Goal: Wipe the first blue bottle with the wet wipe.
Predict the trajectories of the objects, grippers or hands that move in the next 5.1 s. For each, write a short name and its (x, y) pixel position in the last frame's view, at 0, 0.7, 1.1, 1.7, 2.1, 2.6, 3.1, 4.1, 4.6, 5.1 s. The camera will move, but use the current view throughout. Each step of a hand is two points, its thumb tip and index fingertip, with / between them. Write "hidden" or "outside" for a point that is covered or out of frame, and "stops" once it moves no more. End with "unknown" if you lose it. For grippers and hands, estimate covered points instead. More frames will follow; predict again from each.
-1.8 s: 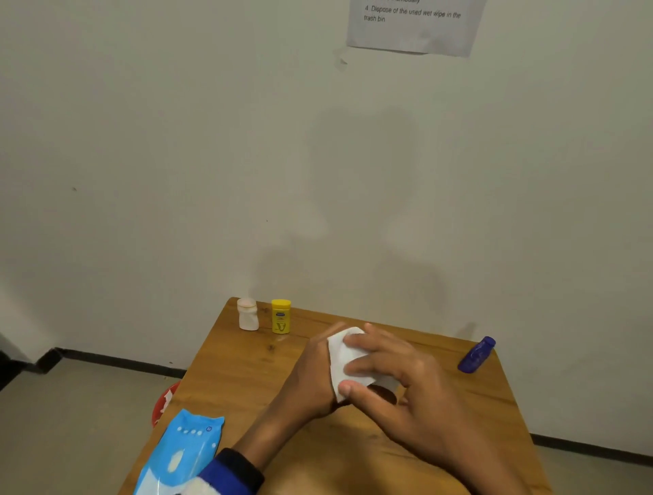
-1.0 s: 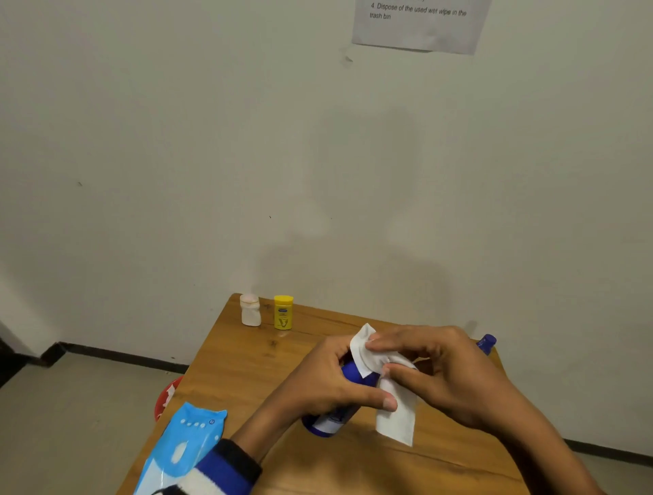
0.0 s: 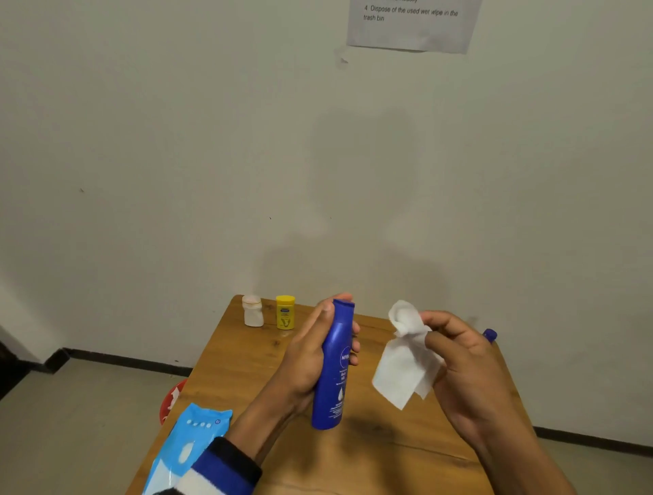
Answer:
blue Nivea lotion bottle: (334, 365) (343, 385) (339, 379) (341, 375) (336, 393) (340, 382) (326, 365) (328, 349) (320, 344) (316, 345)
white wet wipe: (405, 355) (355, 320) (365, 332) (391, 353) (361, 339) (345, 341) (336, 338) (321, 359) (346, 377) (342, 396)
left hand: (336, 306)/(357, 303) (346, 313)/(367, 319) (341, 314)/(365, 325) (341, 314)/(366, 326) (355, 331)/(371, 342) (338, 313)/(362, 324) (316, 294)/(346, 301) (320, 292)/(351, 302) (304, 275)/(332, 286) (300, 276)/(326, 287)
right hand: (419, 336)/(410, 320) (357, 324)/(360, 318) (367, 341)/(369, 329) (394, 329)/(392, 324) (358, 347)/(364, 345) (356, 351)/(351, 344) (346, 347)/(341, 334) (326, 371)/(323, 355) (346, 374)/(349, 362) (342, 394)/(341, 383)

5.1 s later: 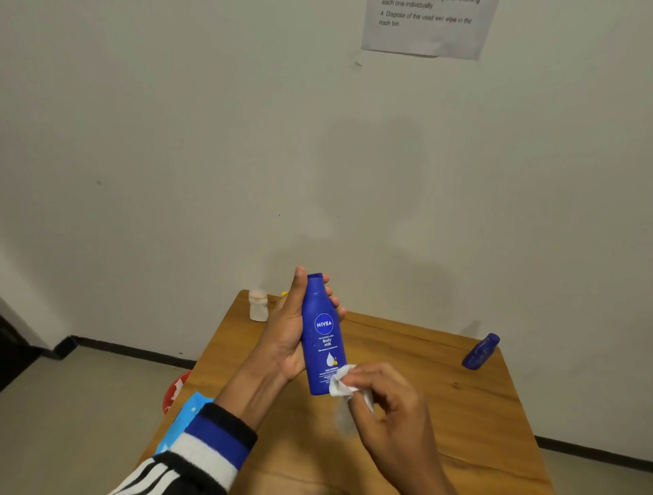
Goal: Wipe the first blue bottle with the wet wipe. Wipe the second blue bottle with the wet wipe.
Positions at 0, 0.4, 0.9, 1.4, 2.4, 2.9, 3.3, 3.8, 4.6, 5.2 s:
blue Nivea lotion bottle: (322, 335) (325, 335) (327, 336) (409, 346) (436, 342) stops
blue plastic bottle: (481, 352) (481, 352) (481, 352) (481, 352) (481, 352) (481, 352) (481, 352) (481, 352) (497, 358) (449, 365)
white wet wipe: (345, 386) (323, 388) (385, 429) (452, 459) (537, 440) (523, 421) (545, 374) (570, 382) (609, 387) (528, 344)
left hand: (308, 269)/(333, 282) (313, 272)/(337, 285) (339, 293)/(340, 293) (417, 337)/(419, 319) (441, 334)/(445, 323) (443, 337)/(446, 325) (445, 339)/(449, 326) (488, 333)/(494, 315) (507, 345)/(504, 335) (443, 317)/(443, 329)
right hand: (345, 384)/(344, 373) (330, 393)/(326, 383) (394, 415)/(384, 404) (456, 440)/(458, 435) (531, 442)/(534, 439) (522, 412)/(530, 404) (552, 366)/(553, 358) (591, 370)/(584, 363) (633, 378)/(620, 372) (551, 325)/(530, 321)

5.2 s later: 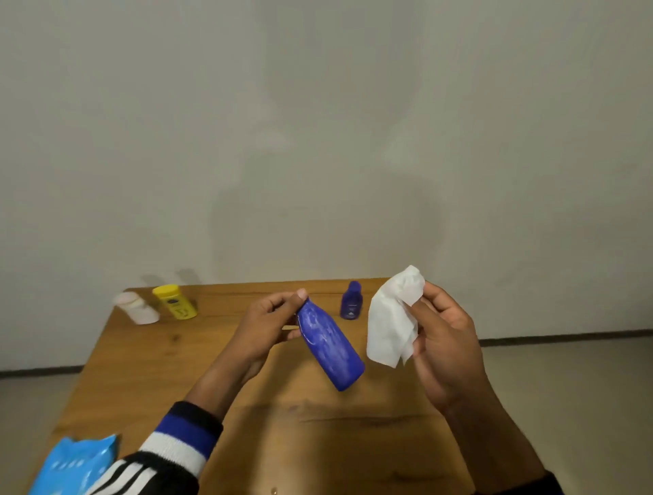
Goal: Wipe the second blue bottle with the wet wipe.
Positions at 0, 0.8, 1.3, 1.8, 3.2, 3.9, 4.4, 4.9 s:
blue plastic bottle: (330, 345) (139, 407) (156, 372) (176, 380) (159, 441) (157, 444) (173, 471) (143, 492)
white wet wipe: (393, 317) (48, 422) (106, 414) hidden outside (260, 464) (113, 460) (95, 469)
left hand: (306, 294)/(314, 305) (65, 349)/(110, 362) (112, 356)/(145, 378) (109, 342)/(146, 353) (52, 388)/(108, 346) (86, 374)/(120, 382) (124, 383)/(171, 390) (118, 391)/(132, 426)
right hand: (411, 292)/(403, 279) (46, 464)/(34, 448) (84, 405)/(126, 312) (195, 427)/(186, 342) outside/(131, 454) (246, 422)/(259, 427) (143, 483)/(74, 439) (106, 491)/(61, 475)

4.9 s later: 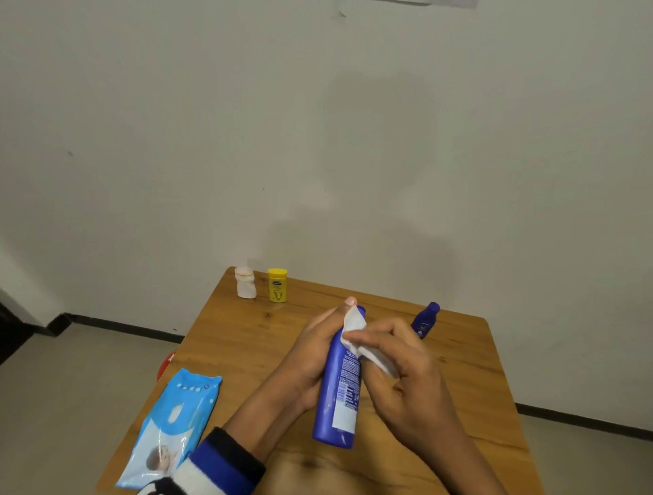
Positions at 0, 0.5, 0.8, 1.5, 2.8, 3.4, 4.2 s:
blue plastic bottle: (341, 383) (332, 378) (327, 348) (349, 361) (342, 362) (358, 356) (370, 368)
white wet wipe: (361, 340) (326, 356) (326, 378) (349, 346) (345, 334) (361, 318) (369, 309)
left hand: (364, 304)/(359, 330) (353, 297)/(358, 334) (337, 278)/(350, 307) (357, 286)/(374, 306) (356, 282)/(372, 297) (360, 281)/(372, 290) (371, 291)/(389, 304)
right hand: (361, 356)/(346, 336) (331, 382)/(322, 366) (334, 400)/(321, 384) (355, 368)/(347, 351) (341, 359)/(339, 335) (366, 340)/(359, 323) (380, 324)/(367, 312)

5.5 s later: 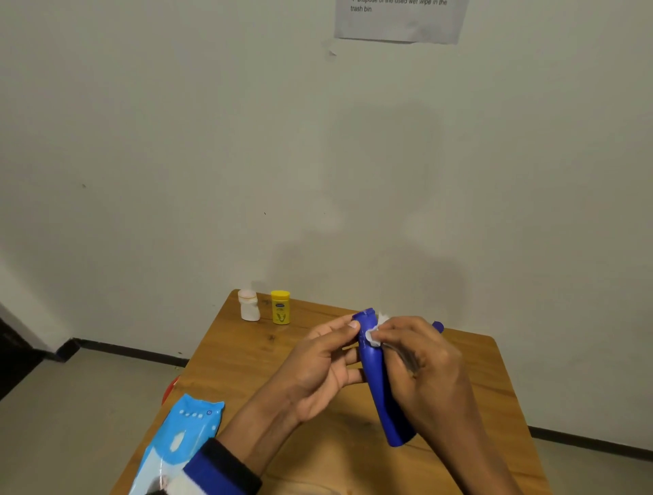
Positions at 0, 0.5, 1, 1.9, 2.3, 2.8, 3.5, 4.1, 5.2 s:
blue plastic bottle: (380, 380) (376, 342) (391, 387) (361, 357) (362, 376) (368, 349) (367, 357) (343, 360) (313, 377)
white wet wipe: (377, 332) (384, 324) (400, 304) (399, 347) (390, 329) (434, 329) (414, 341) (373, 349) (369, 357)
left hand: (363, 324)/(377, 320) (378, 327)/(383, 316) (386, 347)/(387, 309) (369, 334)/(365, 299) (387, 350)/(388, 315) (383, 358)/(385, 320) (384, 366)/(389, 328) (373, 354)/(361, 310) (330, 401)/(357, 385)
right hand: (386, 352)/(371, 334) (386, 343)/(377, 329) (399, 308)/(392, 300) (391, 327)/(391, 322) (377, 316)/(371, 308) (447, 277)/(444, 308) (399, 346)/(379, 315) (374, 359)/(357, 327) (369, 356)/(356, 341)

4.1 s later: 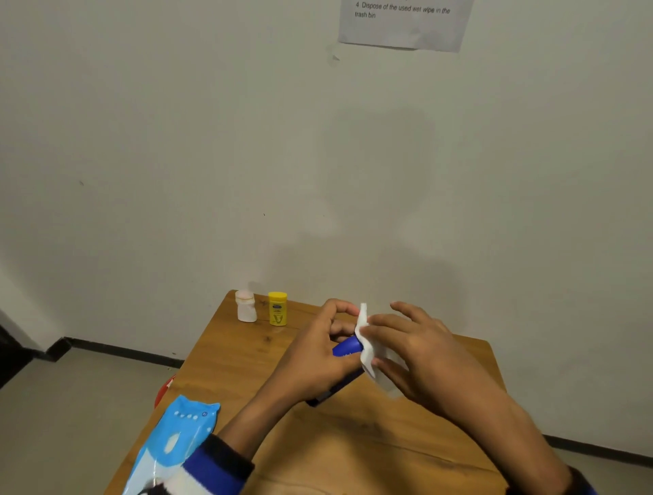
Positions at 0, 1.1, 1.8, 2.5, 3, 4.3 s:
blue plastic bottle: (343, 362) (313, 379) (346, 368) (335, 388) (364, 379) (344, 381)
white wet wipe: (373, 352) (370, 360) (378, 347) (387, 363) (393, 360) (393, 322)
left hand: (373, 357)/(361, 313) (330, 404)/(357, 388) (359, 395)/(358, 378) (359, 418)/(373, 407) (358, 402)/(368, 359) (357, 332)/(399, 363)
right hand: (374, 362)/(358, 329) (370, 359)/(357, 344) (375, 325)/(376, 361) (381, 339)/(387, 356) (393, 344)/(389, 372) (410, 325)/(397, 301)

